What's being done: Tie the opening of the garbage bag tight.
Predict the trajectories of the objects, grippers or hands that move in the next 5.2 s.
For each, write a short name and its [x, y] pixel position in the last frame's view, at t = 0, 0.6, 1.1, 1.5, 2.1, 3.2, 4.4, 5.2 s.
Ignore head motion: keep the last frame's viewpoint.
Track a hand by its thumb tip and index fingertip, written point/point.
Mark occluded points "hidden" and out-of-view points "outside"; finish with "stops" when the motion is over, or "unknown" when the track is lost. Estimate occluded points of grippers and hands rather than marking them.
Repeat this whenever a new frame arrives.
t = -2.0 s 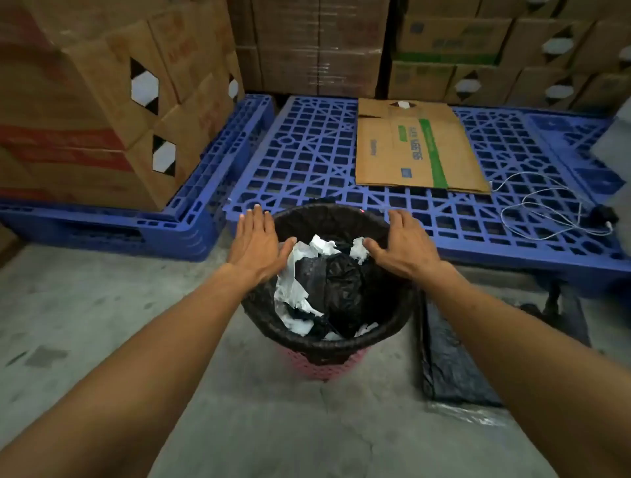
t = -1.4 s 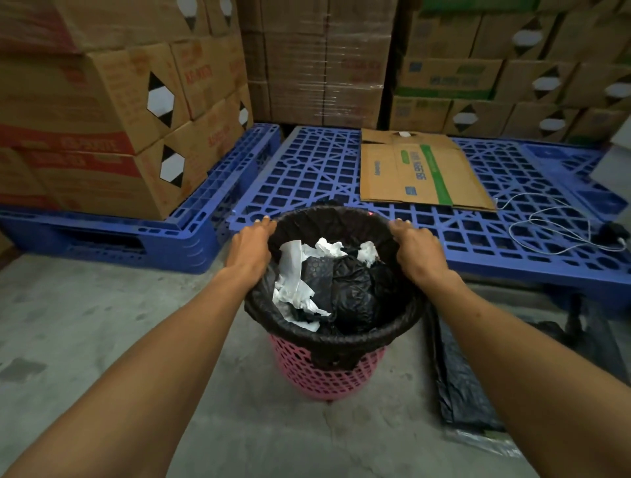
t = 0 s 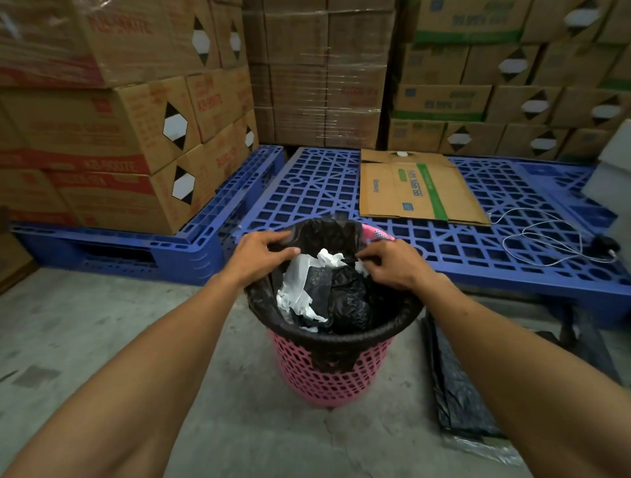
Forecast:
left hand: [298, 247]/[290, 230] [287, 261]/[286, 254] [282, 244]/[256, 259] [280, 239]/[238, 244] [278, 243]/[260, 248] [302, 239]/[291, 242] [225, 221]/[222, 229] [292, 185]/[250, 187]
right hand: [366, 261]/[355, 254] [368, 245]/[381, 245] [400, 235]/[409, 228] [327, 239]/[328, 224] [337, 230]/[331, 208] [336, 216]/[338, 202] [387, 189]/[395, 193] [419, 200]/[414, 190]

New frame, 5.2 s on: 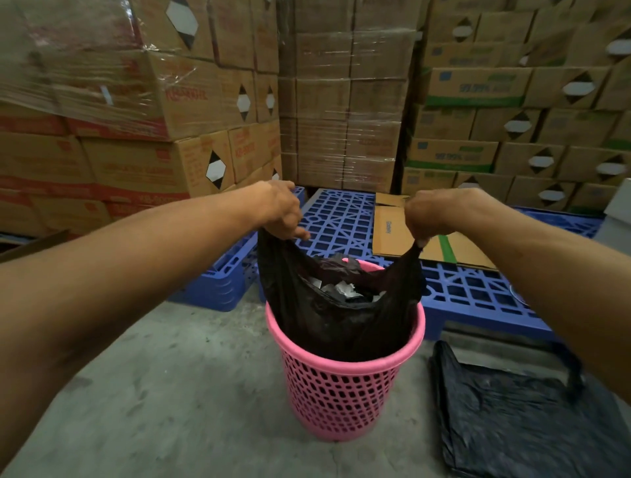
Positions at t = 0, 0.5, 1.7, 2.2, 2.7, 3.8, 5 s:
filled black garbage bag: [341, 310] [337, 310] [335, 326] [335, 326] [333, 326] [335, 333] [338, 333]
left hand: [315, 227]/[281, 227] [327, 223]/[338, 215] [338, 267]/[334, 261] [341, 255]/[342, 256] [333, 252]/[334, 253] [346, 297]/[353, 287] [340, 279]/[338, 278]
right hand: [420, 244]/[417, 236] [362, 231]/[369, 239] [350, 243]/[352, 255] [355, 237]/[347, 241] [350, 261]/[347, 249] [339, 263]/[350, 273] [348, 275]/[350, 281]

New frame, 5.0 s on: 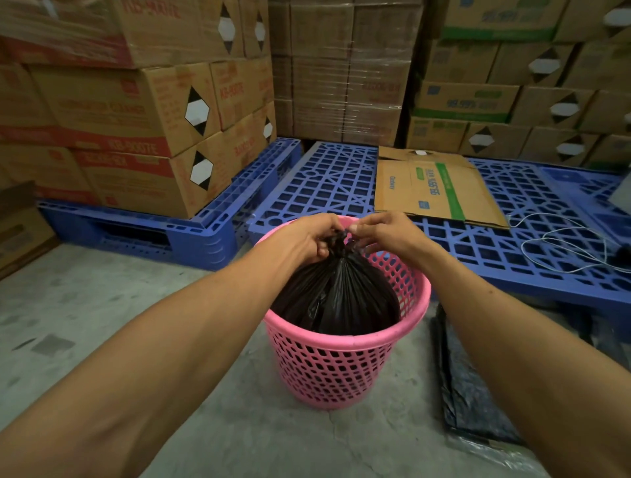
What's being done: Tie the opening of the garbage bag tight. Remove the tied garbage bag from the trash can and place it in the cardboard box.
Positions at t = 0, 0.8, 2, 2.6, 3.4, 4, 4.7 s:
filled black garbage bag: [337, 294] [334, 291] [353, 249] [349, 201] [152, 122] outside outside
left hand: [340, 234]/[338, 232] [312, 238]/[309, 231] [280, 192]/[265, 218] [197, 12]/[156, 50] unknown
right hand: [350, 229]/[352, 236] [353, 252]/[360, 260] [336, 162]/[344, 152] outside outside outside outside

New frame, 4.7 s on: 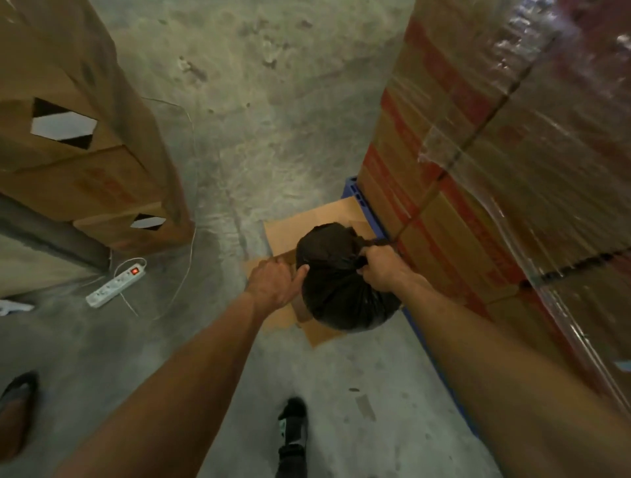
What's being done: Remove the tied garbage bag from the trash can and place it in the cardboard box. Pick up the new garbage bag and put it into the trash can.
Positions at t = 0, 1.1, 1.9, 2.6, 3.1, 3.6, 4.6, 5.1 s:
filled black garbage bag: [345, 281] [306, 262] [306, 262] [306, 262] [306, 262] hidden hidden hidden
left hand: [303, 264]/[278, 268] [407, 322]/[369, 303] outside outside outside outside outside outside
right hand: [361, 267]/[361, 266] [453, 352]/[472, 332] outside unknown

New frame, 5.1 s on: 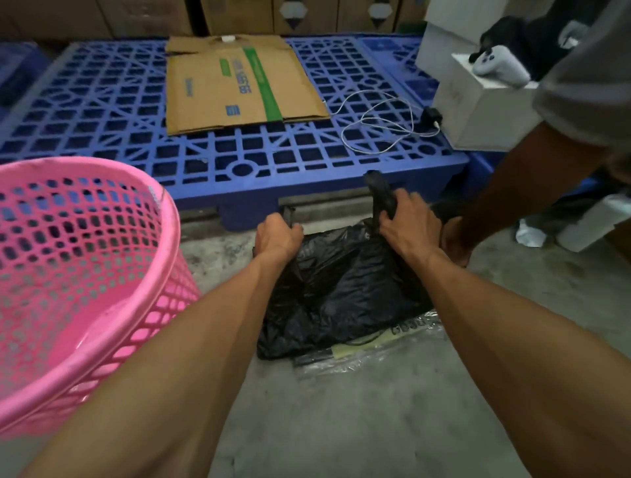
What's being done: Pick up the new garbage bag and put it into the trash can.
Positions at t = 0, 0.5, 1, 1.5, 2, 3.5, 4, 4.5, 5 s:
empty black garbage bag: [343, 288] [335, 235] [249, 99] outside hidden outside outside outside outside
left hand: [296, 224]/[286, 231] [289, 109]/[278, 130] outside unknown
right hand: [382, 210]/[392, 201] [366, 104]/[384, 132] outside unknown

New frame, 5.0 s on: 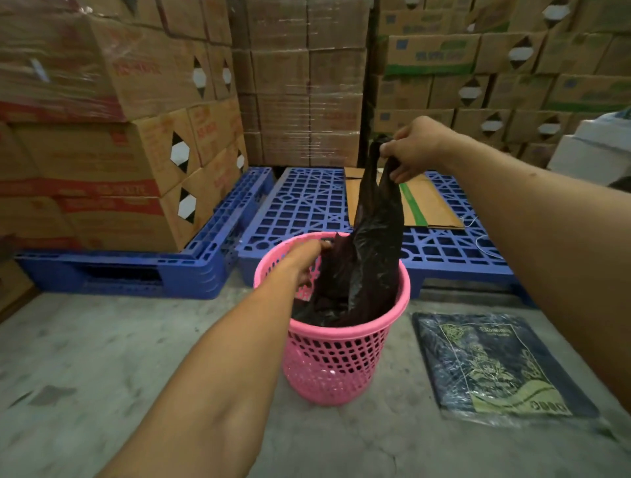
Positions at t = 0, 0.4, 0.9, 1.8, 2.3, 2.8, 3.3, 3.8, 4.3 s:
empty black garbage bag: [360, 271] [338, 272] [335, 275] [337, 270] [343, 270] [339, 278] [332, 283] [328, 288] [320, 280]
left hand: [331, 248]/[334, 254] [250, 210]/[252, 208] [263, 216]/[257, 193] [271, 207]/[228, 189] [329, 238]/[340, 212] [315, 268]/[329, 250] [307, 265]/[313, 229] [307, 243]/[296, 236] [258, 236]/[265, 240]
right hand: [383, 146]/[386, 152] [406, 187]/[406, 195] [372, 205]/[359, 184] [389, 218]/[397, 222] [389, 222]/[382, 214] [361, 280]/[348, 238] [348, 264]/[340, 230] [347, 255]/[344, 232] [365, 237]/[366, 233]

